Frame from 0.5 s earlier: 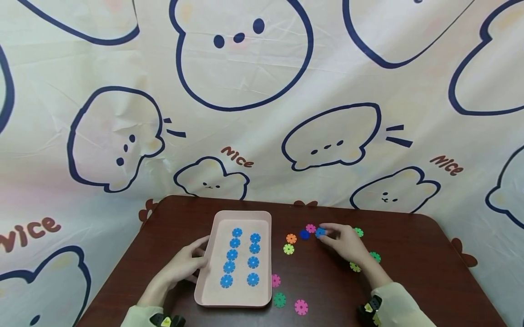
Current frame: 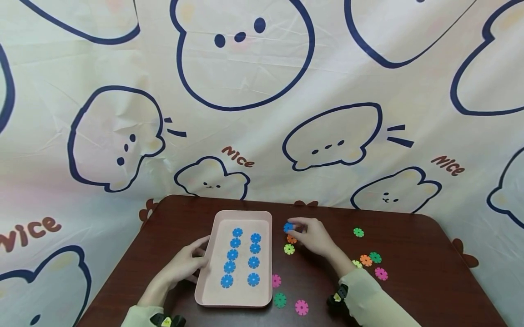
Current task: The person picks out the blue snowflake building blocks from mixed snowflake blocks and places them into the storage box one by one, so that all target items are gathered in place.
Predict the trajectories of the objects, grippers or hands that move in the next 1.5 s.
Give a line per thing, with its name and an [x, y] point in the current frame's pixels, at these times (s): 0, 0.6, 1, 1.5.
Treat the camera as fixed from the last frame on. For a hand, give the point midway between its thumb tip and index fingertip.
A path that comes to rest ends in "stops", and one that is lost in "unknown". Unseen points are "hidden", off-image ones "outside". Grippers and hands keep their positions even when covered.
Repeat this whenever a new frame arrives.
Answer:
light blue snowflake block: [289, 228] [263, 225] [259, 226] hidden
right hand: [283, 227] [256, 224] [251, 225] unknown

